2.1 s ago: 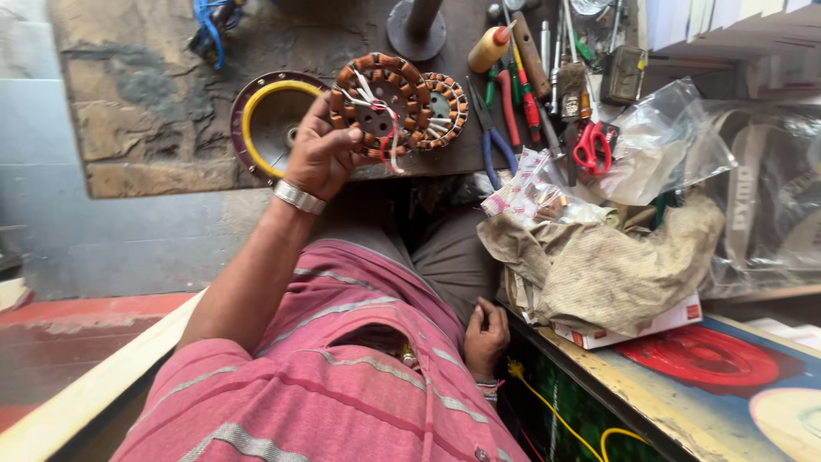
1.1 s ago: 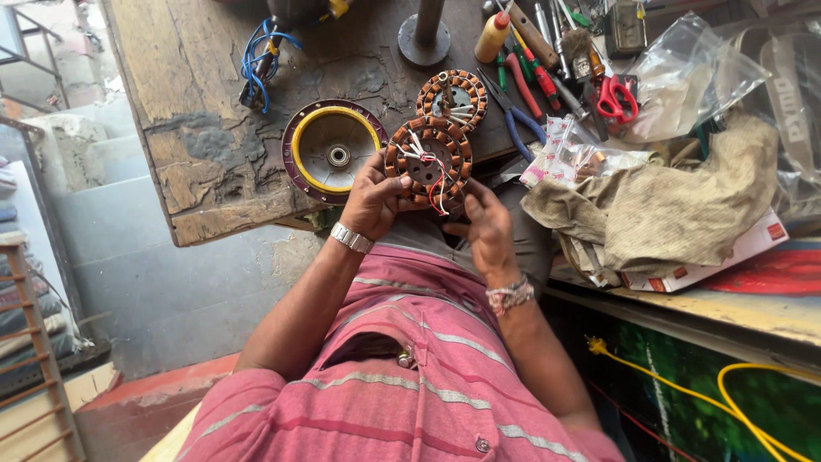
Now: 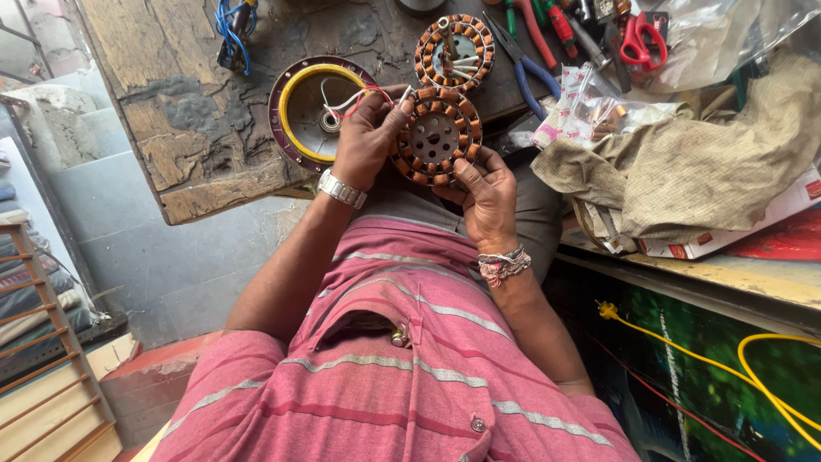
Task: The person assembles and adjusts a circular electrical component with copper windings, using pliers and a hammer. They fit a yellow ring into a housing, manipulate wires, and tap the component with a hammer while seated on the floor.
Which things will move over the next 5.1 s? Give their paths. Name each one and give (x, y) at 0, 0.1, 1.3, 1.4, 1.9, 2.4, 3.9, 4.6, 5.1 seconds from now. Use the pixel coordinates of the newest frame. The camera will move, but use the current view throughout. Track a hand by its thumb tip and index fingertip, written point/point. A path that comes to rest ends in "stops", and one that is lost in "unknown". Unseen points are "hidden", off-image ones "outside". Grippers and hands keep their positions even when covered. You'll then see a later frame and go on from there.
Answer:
copper-wound stator with red and white wires: (435, 136) (435, 136) (241, 88) (209, 100) (224, 134) stops
left hand: (406, 108)/(408, 91) (406, 111)/(407, 93) (224, 90)/(208, 65) (193, 98)/(176, 77) (213, 128)/(197, 121) (192, 130)/(182, 114) (380, 172)/(369, 149) (398, 139)/(387, 135) (388, 117)/(377, 101)
right hand: (462, 162)/(465, 146) (463, 161)/(465, 145) (478, 193)/(481, 179) (481, 193)/(484, 182) (471, 190)/(472, 181) (466, 190)/(468, 180) (437, 181)/(431, 176) (407, 126)/(391, 145) (547, 39)/(552, 23)

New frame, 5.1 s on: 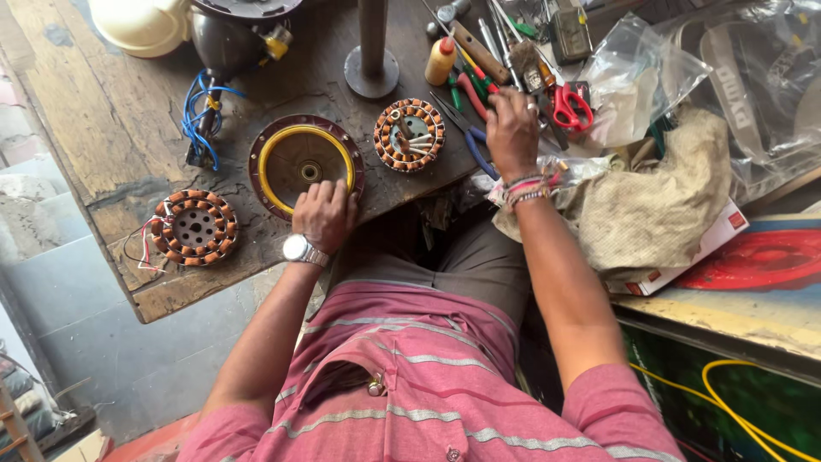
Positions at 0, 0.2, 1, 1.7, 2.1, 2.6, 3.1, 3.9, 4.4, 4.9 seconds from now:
yellow ring: (307, 171) (307, 171) (307, 171) (307, 171) (307, 171) (307, 171) (307, 171) (307, 171) (307, 171) (288, 136)
blue-handled long-nose pliers: (471, 135) (471, 135) (471, 135) (471, 135) (471, 135) (469, 129) (557, 82) (391, 229) (379, 226) (473, 187)
left hand: (354, 193)/(343, 180) (353, 196)/(342, 183) (353, 193)/(343, 183) (351, 196)/(340, 183) (352, 192)/(341, 181) (353, 193)/(342, 187) (350, 194)/(338, 194) (345, 190)/(333, 188) (347, 188)/(335, 184) (285, 153)/(281, 152)
right hand: (489, 110)/(491, 97) (482, 57)/(487, 38) (433, 145)/(437, 131) (430, 92)/(436, 78) outside (470, 144)/(483, 120) (554, 98)/(555, 75) (375, 230)/(378, 215) (379, 235)/(380, 222) (463, 204)/(485, 177)

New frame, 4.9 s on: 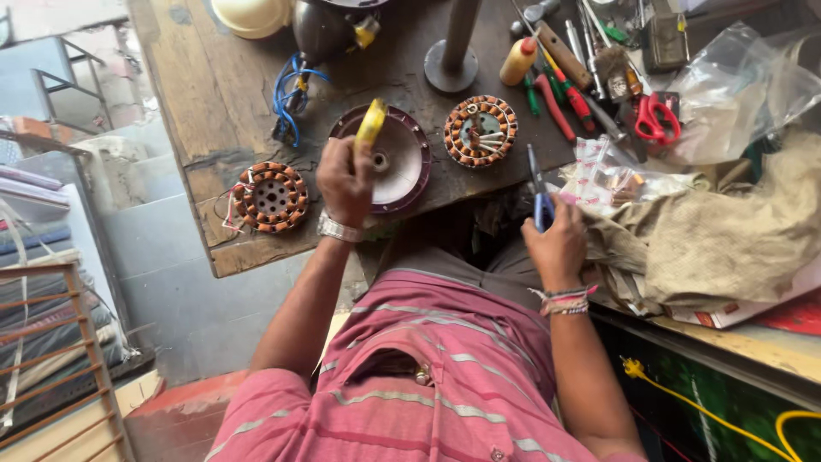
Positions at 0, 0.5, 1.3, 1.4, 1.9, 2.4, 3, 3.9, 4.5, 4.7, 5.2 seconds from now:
copper-wound stator with red and white wires: (271, 198) (271, 198) (271, 198) (271, 198) (271, 198) (271, 198) (272, 203) (301, 185) (397, 164) stops
yellow ring: (369, 131) (404, 219) (457, 233) (454, 231) (418, 188) (401, 174) (401, 174) (401, 174) (460, 270) (459, 266) (434, 166)
purple-rimmed round motor housing: (384, 160) (384, 160) (376, 154) (379, 152) (302, 82) (216, 106) stops
blue-handled long-nose pliers: (540, 199) (539, 168) stops
left hand: (366, 146)/(363, 145) (374, 194)/(383, 195) (380, 210)/(379, 188) (381, 210)/(380, 197) (294, 128)/(285, 119) (233, 143)/(231, 131) (309, 240)/(278, 158) (325, 226)/(294, 138) (403, 207)/(412, 120) (392, 181)/(360, 112) (378, 163)/(405, 161)
right hand: (526, 215)/(554, 190) (443, 224)/(441, 198) (473, 248)/(468, 227) (472, 243)/(465, 224) (416, 234)/(410, 213) (437, 230)/(436, 212) (467, 246)/(468, 232) (417, 212)/(412, 201) (489, 301)/(479, 290) (490, 292)/(486, 281) (461, 220)/(453, 206)

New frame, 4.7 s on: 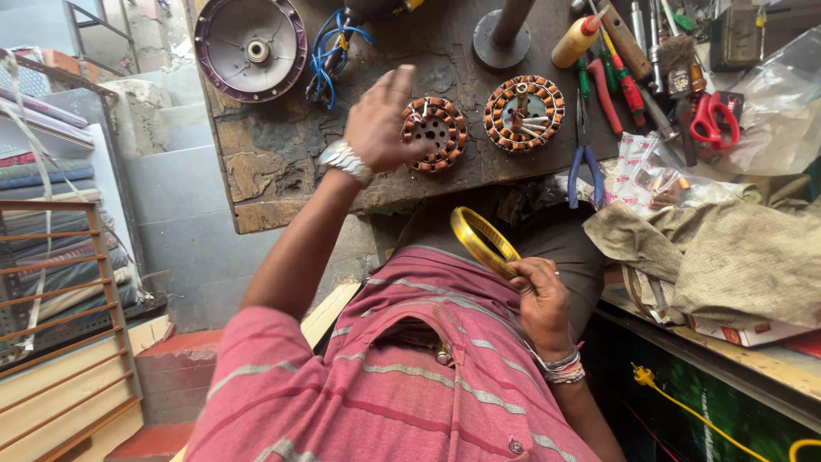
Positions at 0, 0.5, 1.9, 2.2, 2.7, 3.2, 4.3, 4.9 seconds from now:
yellow ring: (486, 245) (476, 137) (434, 130) stops
left hand: (426, 149)/(402, 70) (418, 127)/(444, 129) (402, 127)/(394, 111) (399, 127)/(392, 108) (408, 175)/(379, 107) (409, 179)/(381, 103) (406, 177)/(383, 107) (394, 171)/(373, 106)
right hand: (514, 275)/(512, 263) (499, 197)/(495, 181) (453, 173)/(439, 164) (444, 179)/(461, 144) (443, 182)/(485, 131) (442, 179)/(486, 130) (442, 180)/(481, 132) (451, 167)/(487, 134)

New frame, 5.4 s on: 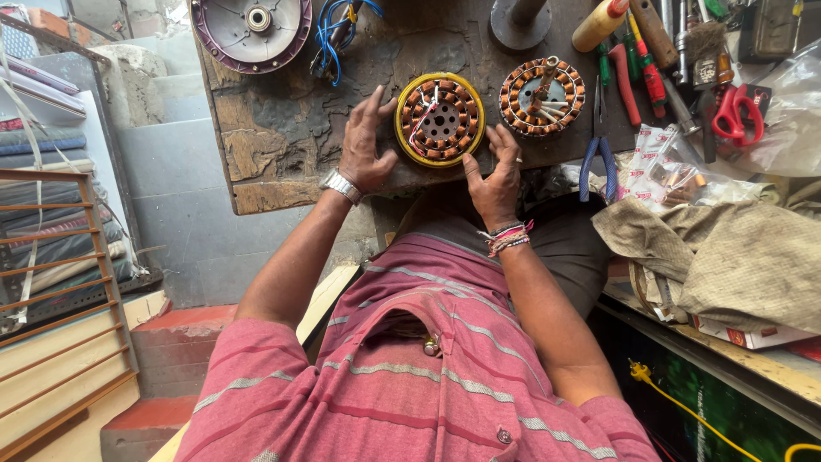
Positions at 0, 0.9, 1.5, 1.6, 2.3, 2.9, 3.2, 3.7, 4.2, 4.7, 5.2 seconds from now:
copper-wound stator with metal shaft: (541, 98) (541, 98) (541, 98) (541, 98) (550, 101) (545, 93) (468, 20) (450, 20) (439, 6) (433, 12) (436, 14)
yellow ring: (440, 119) (433, 119) (302, 149) stops
left hand: (385, 153)/(378, 86) (411, 155)/(361, 80) (263, 120)/(254, 115) (282, 122)/(271, 114) (561, 77)/(532, 77) (522, 37)/(510, 70) outside outside/(407, 1) outside (404, 23)/(391, 7) (273, 59)/(256, 40)
right hand: (464, 156)/(499, 125) (457, 171)/(496, 126) (431, 225)/(432, 190) (473, 224)/(475, 200) (506, 211)/(504, 203) (504, 211)/(500, 204) stops

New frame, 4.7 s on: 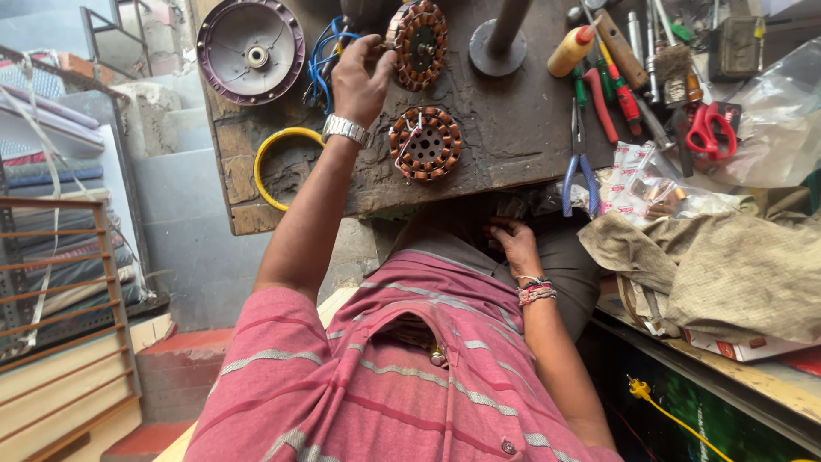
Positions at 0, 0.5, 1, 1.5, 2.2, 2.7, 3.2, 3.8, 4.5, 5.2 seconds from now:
copper-wound stator with red and white wires: (425, 142) (425, 142) (425, 142) (427, 144) (412, 137) (379, 124) stops
blue-handled long-nose pliers: (577, 160) (577, 160) (577, 160) (577, 160) (577, 160) (577, 160) (577, 160) (577, 160) (544, 136) (559, 111)
left hand: (390, 55)/(378, 41) (270, 90)/(255, 74) (402, 173)/(387, 122) (448, 186)/(403, 109) (432, 170)/(388, 106) (409, 157)/(352, 98) (464, 207)/(472, 199) (443, 178)/(453, 169) (449, 180)/(455, 157) (450, 180)/(454, 157)
right hand: (493, 229)/(490, 220) (493, 230)/(489, 223) (492, 229)/(489, 221) (491, 229)/(488, 221) (493, 229)/(490, 220) (492, 230)/(489, 222) (492, 230)/(489, 222) (529, 213)/(530, 200) (533, 163)/(537, 140) (510, 144)/(510, 134)

